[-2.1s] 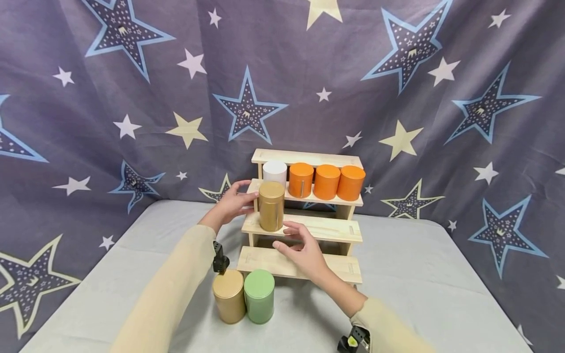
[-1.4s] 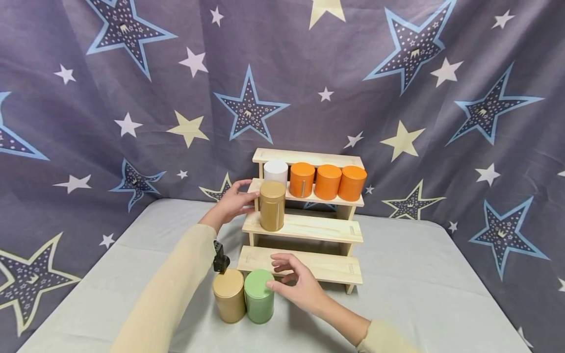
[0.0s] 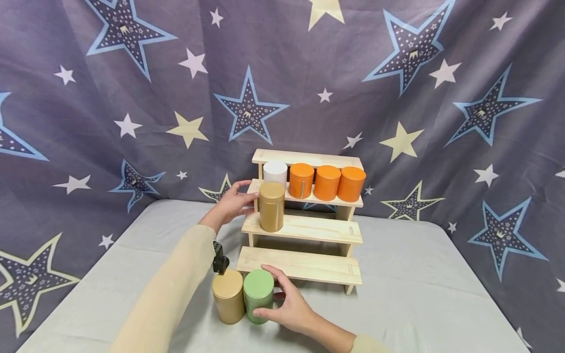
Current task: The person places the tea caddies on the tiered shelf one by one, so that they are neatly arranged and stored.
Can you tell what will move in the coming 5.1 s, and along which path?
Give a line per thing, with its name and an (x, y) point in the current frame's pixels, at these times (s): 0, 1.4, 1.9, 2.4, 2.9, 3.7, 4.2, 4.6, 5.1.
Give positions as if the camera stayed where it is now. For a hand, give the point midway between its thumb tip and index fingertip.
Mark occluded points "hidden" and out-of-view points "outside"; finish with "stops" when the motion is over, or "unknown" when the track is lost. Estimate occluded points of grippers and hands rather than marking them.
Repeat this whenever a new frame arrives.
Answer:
green tea caddy: (259, 296) (263, 295) (270, 285) (277, 271) (284, 257) (296, 227) (301, 216) (302, 212) (303, 209)
right hand: (253, 285) (257, 281) (264, 271) (271, 258) (279, 245) (291, 215) (296, 205) (298, 200) (298, 198)

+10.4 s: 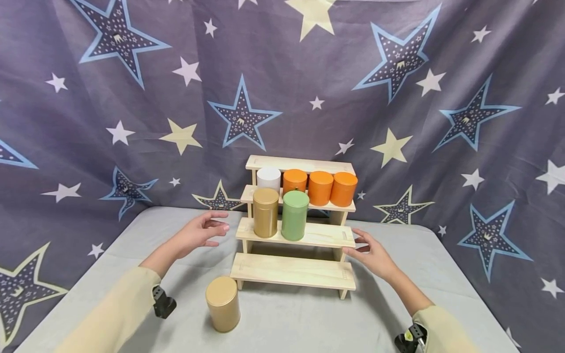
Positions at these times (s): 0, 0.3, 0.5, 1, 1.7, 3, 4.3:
gold tea caddy: (223, 304) (223, 304) (223, 304) (223, 304) (224, 302) (249, 277) (305, 242)
left hand: (224, 220) (224, 235) (223, 247) (220, 275) (222, 292) (250, 267) (309, 231)

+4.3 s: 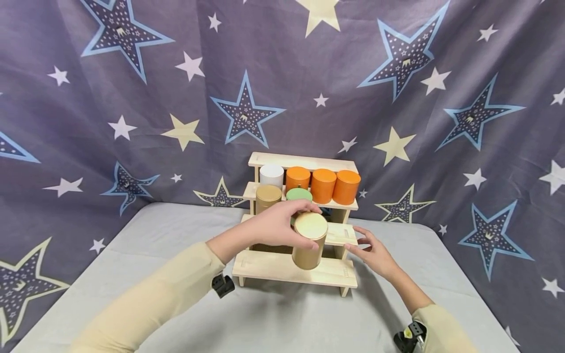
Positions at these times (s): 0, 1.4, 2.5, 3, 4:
gold tea caddy: (309, 240) (334, 210) (334, 216) stops
left hand: (313, 229) (340, 199) (340, 204) (338, 203) (335, 200)

